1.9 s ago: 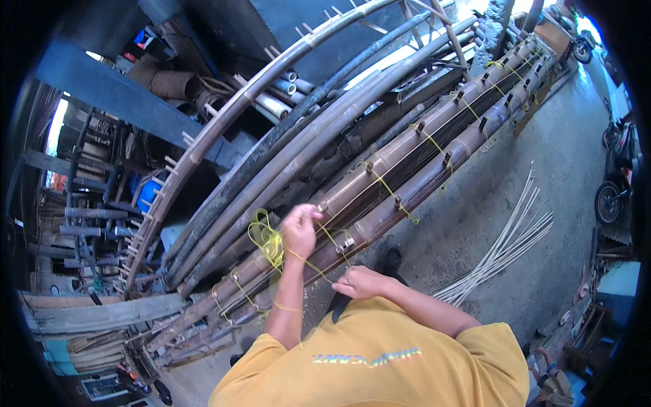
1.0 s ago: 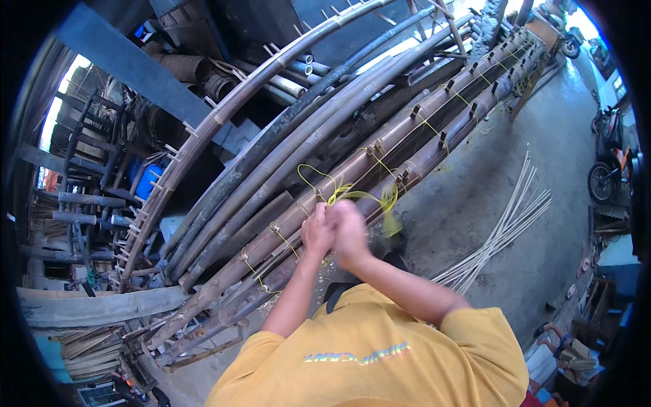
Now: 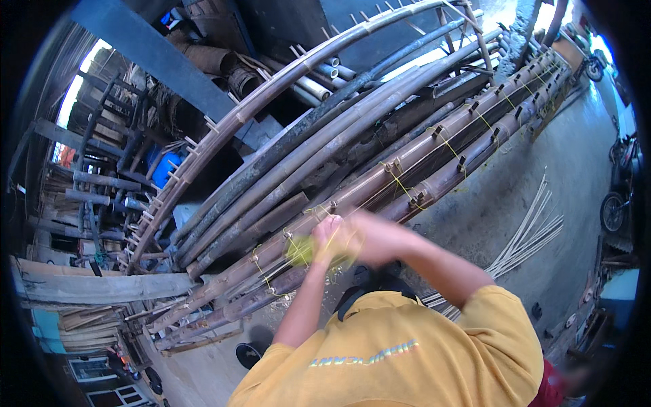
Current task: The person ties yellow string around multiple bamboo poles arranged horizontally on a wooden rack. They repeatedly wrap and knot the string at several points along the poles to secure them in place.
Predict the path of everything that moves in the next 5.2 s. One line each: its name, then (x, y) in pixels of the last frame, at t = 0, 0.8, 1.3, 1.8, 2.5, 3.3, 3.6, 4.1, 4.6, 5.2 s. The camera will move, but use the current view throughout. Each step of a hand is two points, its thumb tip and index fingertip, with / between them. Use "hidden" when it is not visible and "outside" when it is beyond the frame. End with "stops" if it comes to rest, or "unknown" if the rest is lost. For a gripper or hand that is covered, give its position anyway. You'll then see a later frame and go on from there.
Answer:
yellow string: (313, 246) (344, 227) (340, 226) (340, 226) (340, 226) (340, 226) (340, 226) (340, 226) hidden hidden
yellow string: (296, 251) (296, 251) (229, 249) (274, 282) (319, 256) (295, 254) (295, 254) (295, 254) hidden hidden
yellow string: (261, 272) (261, 272) (261, 272) (261, 272) (261, 272) (249, 271) (265, 293) (269, 279) hidden hidden
left hand: (336, 221)/(334, 223) (287, 199)/(288, 200) (306, 254)/(301, 246) (300, 248)/(302, 249) (268, 208)/(269, 216) (271, 271)/(275, 268) (266, 272)/(271, 269) (262, 232)/(259, 234) (316, 177)/(273, 168) (462, 103)/(412, 88)
right hand: (325, 241)/(335, 248) (350, 279)/(351, 268) (253, 254)/(254, 258) (313, 304)/(323, 303) (451, 311)/(442, 300) (242, 253)/(254, 252) (273, 315)/(283, 315) (298, 304)/(303, 308) (472, 247)/(486, 235) (525, 251)/(541, 237)

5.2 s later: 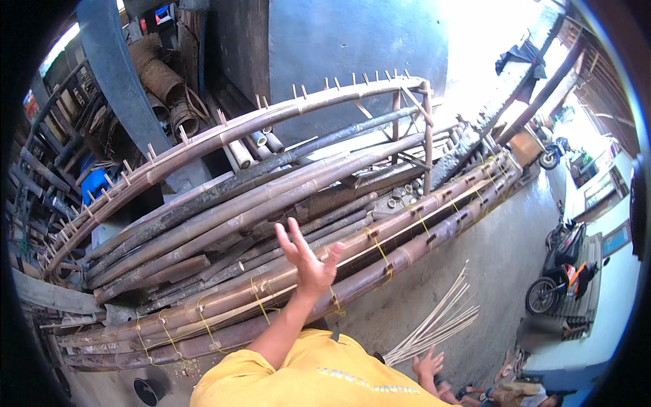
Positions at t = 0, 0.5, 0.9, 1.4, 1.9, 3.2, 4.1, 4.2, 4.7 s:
long thin bamboo strip: hidden hidden hidden hidden (403, 361) (550, 267) (384, 225) (403, 221) (491, 191)
left hand: (342, 246)/(288, 220) (455, 271)/(450, 237) (423, 308)/(413, 298) (403, 340)/(389, 329) (396, 335)/(392, 318) (485, 302)/(484, 292) (293, 274)/(279, 278) (336, 247)/(322, 243) (485, 177)/(482, 171)
right hand: (415, 358)/(437, 346) (430, 334)/(448, 326) (437, 356)/(442, 354) (422, 340)/(422, 340) (397, 362)/(394, 364) (566, 259)/(564, 251) (439, 253)/(431, 256) (451, 256)/(445, 260) (493, 242)/(488, 245)

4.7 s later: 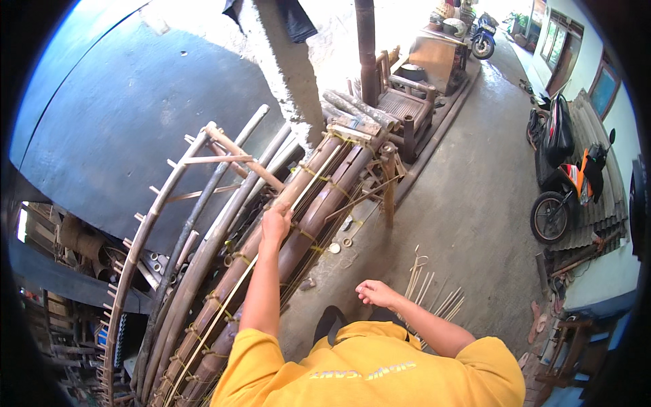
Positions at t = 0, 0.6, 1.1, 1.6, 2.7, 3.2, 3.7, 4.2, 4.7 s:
long thin bamboo strip: (242, 280) (265, 249) (276, 233) (276, 235) (268, 308) stops
yellow string: (325, 183) (325, 183) (316, 188) (295, 205) (304, 227) stops
yellow string: hidden (352, 137) (352, 137) (352, 137) (384, 110) (321, 161) (357, 162) (340, 151) (290, 161)
left hand: (292, 212)/(288, 204) (314, 192)/(313, 191) (323, 192)/(319, 188) (319, 192)/(318, 192) (349, 161)/(345, 161) (348, 153)/(348, 155) (343, 140)/(346, 142) (252, 139)/(255, 143) (172, 240)/(180, 243)
right hand: (358, 288)/(356, 291) (347, 210)/(343, 216) (350, 165)/(341, 171) (300, 180)/(308, 190) (365, 106)/(367, 115) (313, 140)/(320, 139) (368, 169)/(376, 176) (367, 175)/(374, 178) (355, 187)/(359, 181)

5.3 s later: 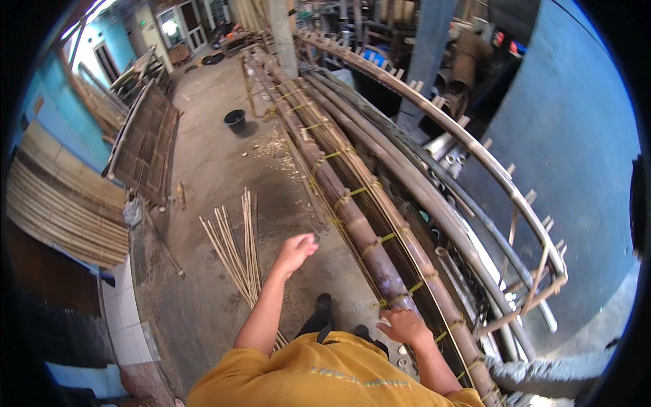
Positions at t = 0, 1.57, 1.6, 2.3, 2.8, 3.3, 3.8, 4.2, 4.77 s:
short pale twine: hidden (261, 69) (261, 69) (262, 70) (263, 69) (258, 69) (254, 70) (257, 85) (262, 116)
left hand: (312, 237)/(314, 235) (226, 114)/(227, 118) (228, 110)/(230, 113) (264, 77)/(266, 78) (266, 77)/(268, 78) (263, 79)/(267, 79) (257, 77)/(261, 77) (265, 95)/(265, 97) (279, 141)/(282, 142)
right hand: (379, 326)/(384, 315) (259, 76)/(261, 76) (261, 75)/(263, 76) (266, 78)/(269, 77) (267, 74)/(269, 75) (260, 73)/(262, 72) (257, 78)/(257, 79) (257, 95)/(258, 97) (252, 124)/(257, 121)

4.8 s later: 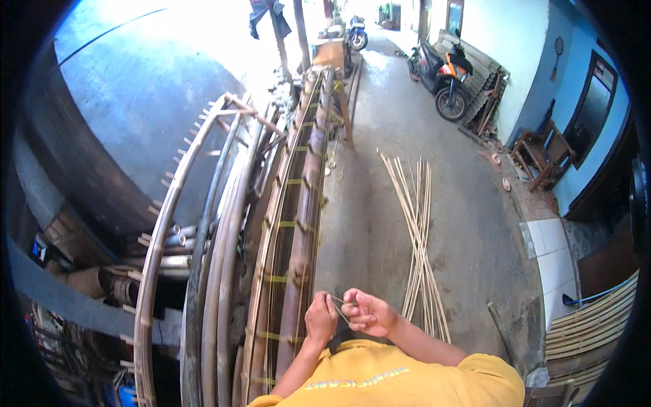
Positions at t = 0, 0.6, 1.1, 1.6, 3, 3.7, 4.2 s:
short pale twine: (339, 307) (369, 182) (364, 116) (339, 84) hidden hidden hidden
left hand: (329, 298)/(326, 297) (357, 188)/(356, 191) (362, 126)/(364, 128) (336, 89)/(338, 92) (322, 77)/(321, 80) (333, 67)/(333, 70) (323, 76)/(324, 77)
right hand: (360, 295)/(350, 298) (378, 181)/(379, 190) (369, 117)/(360, 123) (350, 92)/(351, 97) (337, 81)/(337, 83) (338, 65)/(340, 71) (331, 69)/(332, 69)

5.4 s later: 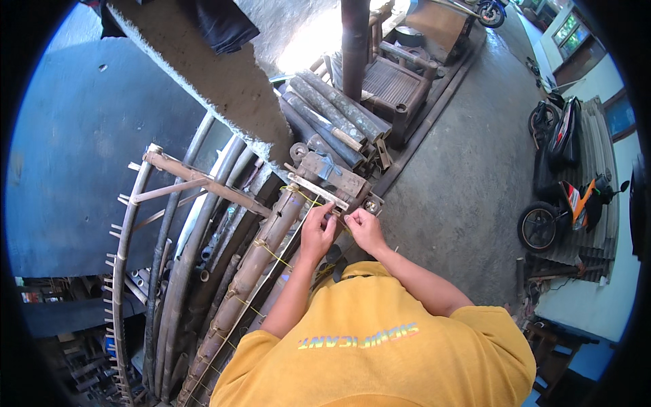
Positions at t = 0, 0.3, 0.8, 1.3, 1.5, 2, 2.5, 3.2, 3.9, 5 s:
yellow string: (336, 216) (341, 221) (340, 222) (331, 221) (349, 231) (351, 231) (342, 232) (337, 229) (321, 210) (315, 206)
left hand: (334, 217)/(333, 207) (336, 219)/(331, 209) (336, 224)/(328, 207) (317, 218)/(319, 212) (346, 241)/(346, 231) (353, 242)/(354, 242) (334, 238)/(335, 244) (332, 218)/(331, 212) (335, 224)/(335, 213) (335, 226)/(336, 212)
right hand: (347, 215)/(351, 219) (351, 221)/(354, 228) (344, 250)/(350, 246) (334, 263)/(332, 263) (371, 213)/(359, 223) (383, 203)/(367, 209) (352, 226)/(354, 223) (350, 240)/(353, 238) (338, 208)/(340, 204) (334, 203)/(336, 200)

